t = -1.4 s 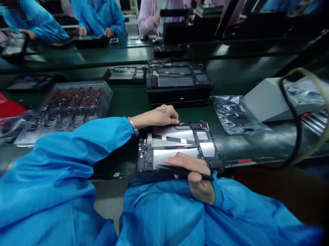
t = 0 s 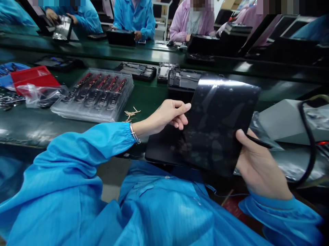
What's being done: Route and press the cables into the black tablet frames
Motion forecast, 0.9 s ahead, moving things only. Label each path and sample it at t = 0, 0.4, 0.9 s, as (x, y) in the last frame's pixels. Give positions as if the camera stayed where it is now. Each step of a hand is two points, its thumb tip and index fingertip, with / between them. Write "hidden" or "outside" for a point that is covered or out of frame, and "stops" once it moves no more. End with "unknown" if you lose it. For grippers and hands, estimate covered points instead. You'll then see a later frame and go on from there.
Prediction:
black tweezers: (256, 141) (249, 140) (250, 149)
left hand: (198, 103)/(184, 115) (190, 107)/(182, 116) (193, 106)/(182, 116)
right hand: (236, 128)/(233, 124) (230, 129)/(228, 123) (232, 136)/(230, 124)

